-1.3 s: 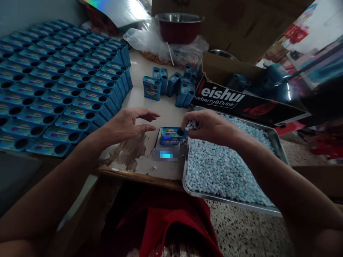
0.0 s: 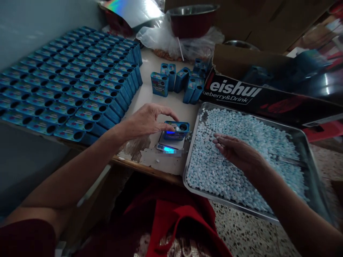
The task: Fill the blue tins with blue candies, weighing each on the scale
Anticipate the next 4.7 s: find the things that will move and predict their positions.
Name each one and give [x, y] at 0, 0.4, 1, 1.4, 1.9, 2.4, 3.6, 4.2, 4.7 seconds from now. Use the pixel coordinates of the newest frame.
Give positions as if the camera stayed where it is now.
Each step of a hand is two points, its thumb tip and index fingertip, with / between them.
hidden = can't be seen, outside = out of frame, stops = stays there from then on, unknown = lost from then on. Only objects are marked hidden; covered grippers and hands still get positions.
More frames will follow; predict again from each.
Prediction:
pinch of pale blue candies: hidden hidden hidden hidden [214, 143] [207, 124] [211, 133] [197, 129] [184, 125]
left hand: [178, 130]/[178, 121] [184, 127]/[183, 126] [152, 143]/[149, 141] [158, 160]/[160, 161] [158, 160]/[158, 162] [155, 152]/[156, 154] [183, 125]/[186, 119] [154, 122]/[155, 117] [161, 128]/[162, 116]
right hand: [217, 139]/[215, 135] [200, 127]/[198, 125] [187, 118]/[183, 117] [198, 152]/[197, 143] [209, 146]/[210, 145] [201, 131]/[201, 128] [210, 131]/[207, 129] [185, 126]/[182, 124] [184, 127]/[180, 123]

